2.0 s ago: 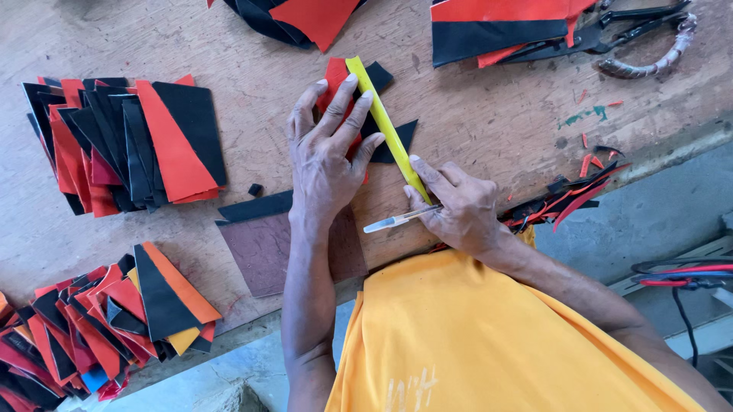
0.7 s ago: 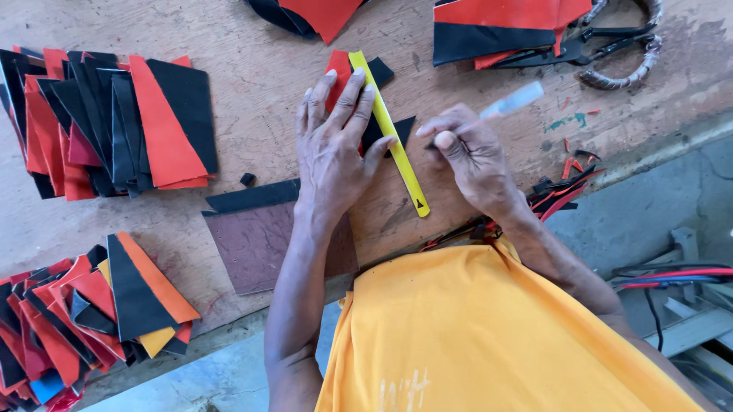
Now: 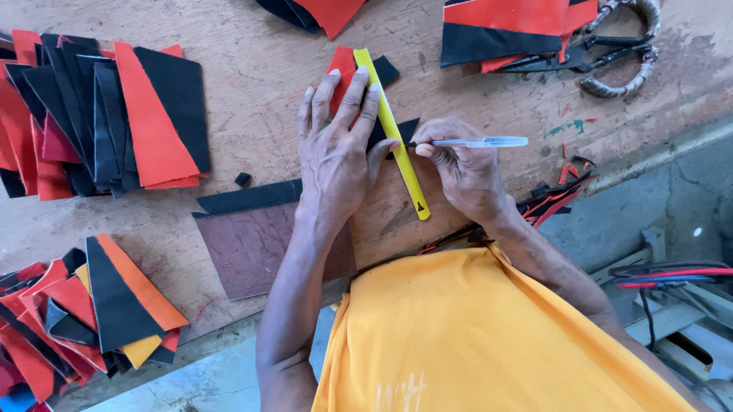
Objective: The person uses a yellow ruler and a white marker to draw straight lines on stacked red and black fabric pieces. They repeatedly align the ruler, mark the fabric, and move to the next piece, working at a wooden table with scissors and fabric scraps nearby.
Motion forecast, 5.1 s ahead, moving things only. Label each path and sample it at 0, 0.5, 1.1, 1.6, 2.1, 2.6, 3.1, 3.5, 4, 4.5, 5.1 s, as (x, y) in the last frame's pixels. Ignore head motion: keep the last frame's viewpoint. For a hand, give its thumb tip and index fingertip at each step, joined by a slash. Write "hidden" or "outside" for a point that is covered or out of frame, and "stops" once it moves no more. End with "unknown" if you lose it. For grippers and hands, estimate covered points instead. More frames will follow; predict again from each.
yellow ruler: (392, 134) (394, 133) (393, 135) (394, 134) (391, 137) (441, 106) (441, 92) (447, 80) (448, 83) (455, 80) (457, 87)
clear pen with white cap: (467, 143) (461, 117) (444, 71) (439, 43) (407, 162) (485, 125) (488, 116) (492, 115) (494, 118) (493, 114) (481, 120)
irregular red and black fabric piece: (369, 108) (369, 108) (369, 108) (369, 108) (369, 108) (375, 113) (375, 120) (388, 119) (390, 125) (395, 130) (379, 117)
left hand: (395, 143)/(372, 87) (395, 145)/(375, 85) (397, 147)/(374, 87) (395, 145)/(373, 89) (324, 103)/(310, 81) (350, 103)/(316, 71) (372, 139)/(333, 92) (366, 118)/(361, 81) (321, 102)/(304, 113) (354, 135)/(354, 100) (313, 90)/(306, 66)
right hand: (417, 145)/(421, 139) (414, 120)/(418, 118) (389, 75)/(395, 72) (387, 48)/(391, 48) (420, 195)/(434, 171) (464, 167)/(476, 150) (463, 161)/(475, 144) (462, 158)/(475, 142) (465, 160)/(478, 143) (464, 155)/(478, 142) (460, 153)/(473, 140)

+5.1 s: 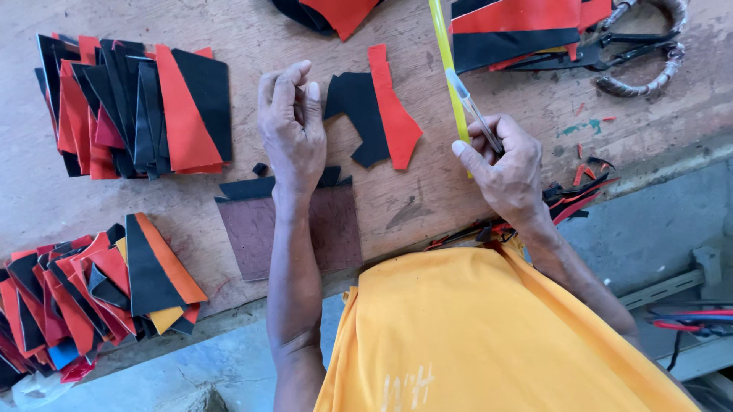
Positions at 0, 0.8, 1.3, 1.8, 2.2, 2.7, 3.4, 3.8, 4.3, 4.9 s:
yellow ruler: (451, 82) (400, 126) (407, 121) stops
clear pen with white cap: (475, 113) (416, 164) (414, 165) stops
left hand: (313, 86)/(306, 65) (356, 125)/(328, 68) (358, 128)/(341, 80) (360, 126)/(345, 80) (335, 101)/(309, 47) (332, 100)/(318, 55) (338, 106)/(320, 57) (344, 110)/(324, 58) (375, 123)/(374, 93) (389, 136)/(391, 94)
right hand: (456, 146)/(469, 133) (426, 180)/(430, 151) stops

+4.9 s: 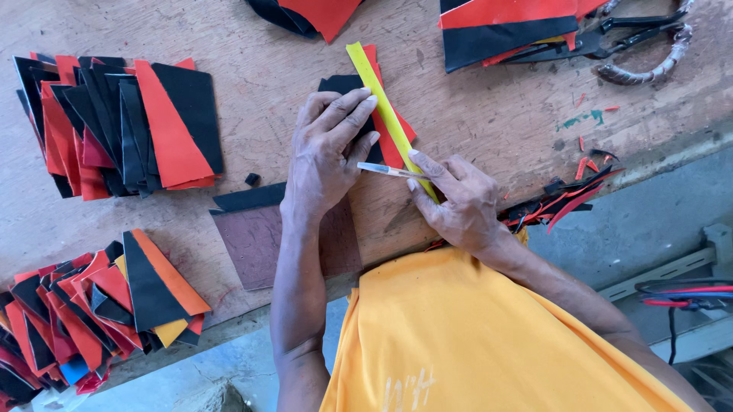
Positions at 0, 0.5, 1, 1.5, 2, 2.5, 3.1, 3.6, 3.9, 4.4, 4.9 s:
yellow ruler: (394, 124) (391, 120) (390, 120) (383, 125) (378, 122) stops
clear pen with white cap: (400, 172) (397, 172) (394, 172) (510, 119) (463, 119) (448, 108) (437, 87) (432, 73) (452, 115) (438, 50) (414, 11)
right hand: (414, 184)/(414, 150) (411, 182)/(412, 149) (412, 182)/(412, 149) (460, 138)/(444, 141) (416, 136)/(418, 128) (394, 122)/(400, 116) (392, 110)/(396, 106) (387, 99)/(391, 94) (399, 130)/(404, 123) (383, 78)/(386, 72) (359, 37)/(363, 31)

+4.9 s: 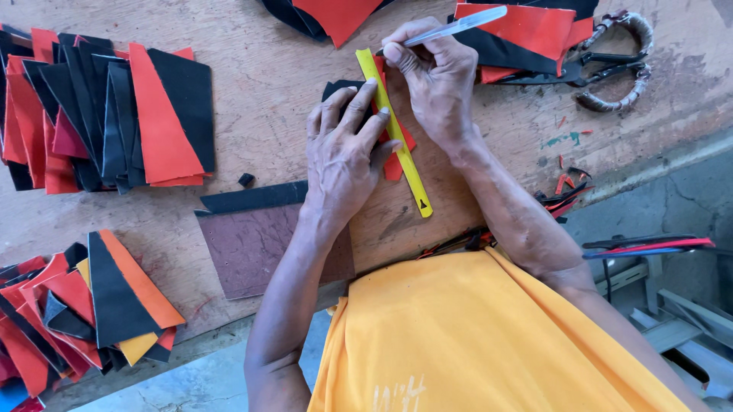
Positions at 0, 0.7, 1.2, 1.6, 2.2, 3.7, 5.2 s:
yellow ruler: (394, 133) (394, 132) (398, 135) (390, 150) (467, 81) (485, 72) (407, 139)
clear pen with white cap: (444, 31) (445, 63) (417, 126) (418, 150) (499, 107) (501, 133) (411, 208)
left hand: (395, 147)/(384, 112) (395, 145)/(385, 112) (344, 103)/(342, 88) (322, 98)/(311, 104) (353, 135)/(334, 113) (355, 131)/(332, 112) (377, 143)/(391, 101)
right hand: (387, 47)/(392, 42) (392, 73)/(399, 70) (419, 153)/(434, 139) (435, 184)/(441, 158) (502, 128)/(503, 129) (480, 152)/(500, 134) (414, 197)/(426, 158)

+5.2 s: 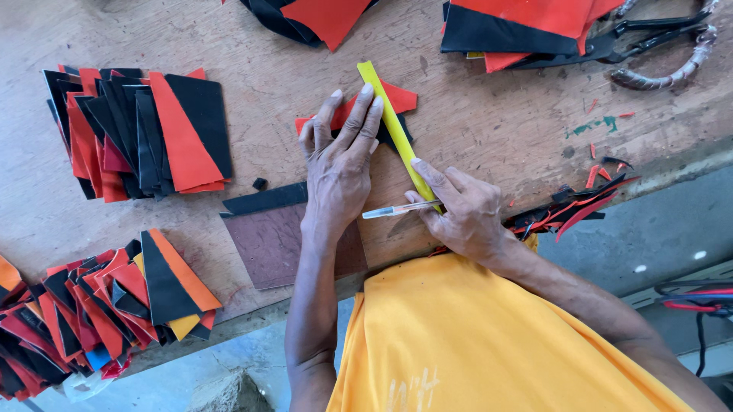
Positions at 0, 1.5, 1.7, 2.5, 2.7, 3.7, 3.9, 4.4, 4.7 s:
clear pen with white cap: (404, 208) (411, 209) (409, 208) (480, 95) (466, 91) (455, 98) (459, 96) (452, 76) (444, 61)
left hand: (371, 144)/(378, 103) (371, 143)/(379, 100) (381, 140)/(378, 100) (397, 142)/(373, 94) stops
right hand: (410, 197)/(415, 157) (419, 192)/(421, 156) (420, 191)/(418, 155) (422, 117)/(426, 111) (410, 111)/(415, 104) (404, 111)/(407, 104) (407, 112)/(408, 108) (397, 97)/(398, 91) (390, 87)/(391, 86)

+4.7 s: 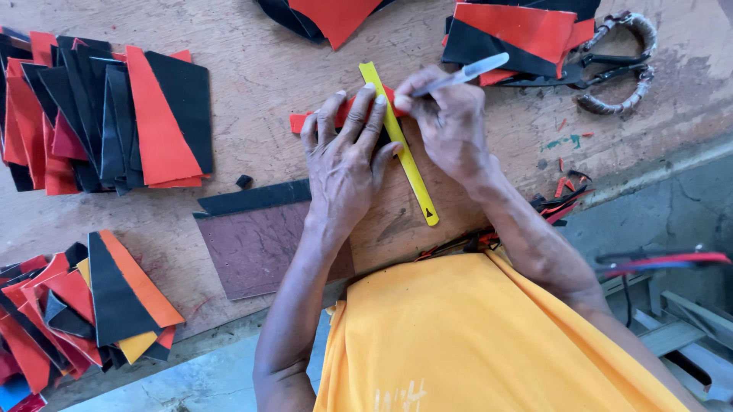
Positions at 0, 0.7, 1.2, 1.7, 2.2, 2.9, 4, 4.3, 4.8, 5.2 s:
yellow ruler: (400, 144) (399, 145) (400, 136) (388, 165) (436, 121) (474, 97) (486, 100) stops
clear pen with white cap: (455, 78) (438, 49) (398, 147) (391, 162) (464, 108) (508, 91) (523, 86) (522, 83) (518, 86) (525, 84)
irregular red and black fabric piece: (357, 121) (357, 121) (357, 121) (357, 121) (357, 121) (357, 121) (357, 148) (359, 147) (362, 144) (365, 148)
left hand: (396, 148)/(379, 98) (395, 147)/(376, 96) (338, 117)/(324, 91) (276, 121)/(268, 109) (293, 136)/(281, 119) (356, 71)/(356, 65) (334, 110)/(313, 75) (387, 190)/(330, 96) (365, 189)/(351, 98) (209, 141)/(170, 100)
right hand: (398, 96)/(402, 95) (388, 74)/(394, 70) (410, 188)/(424, 162) (417, 197)/(422, 175) (453, 162)/(457, 146) (480, 152)/(482, 133) (485, 146)/(487, 127) (482, 146)/(484, 126) (477, 145)/(482, 124) (482, 143)/(487, 121)

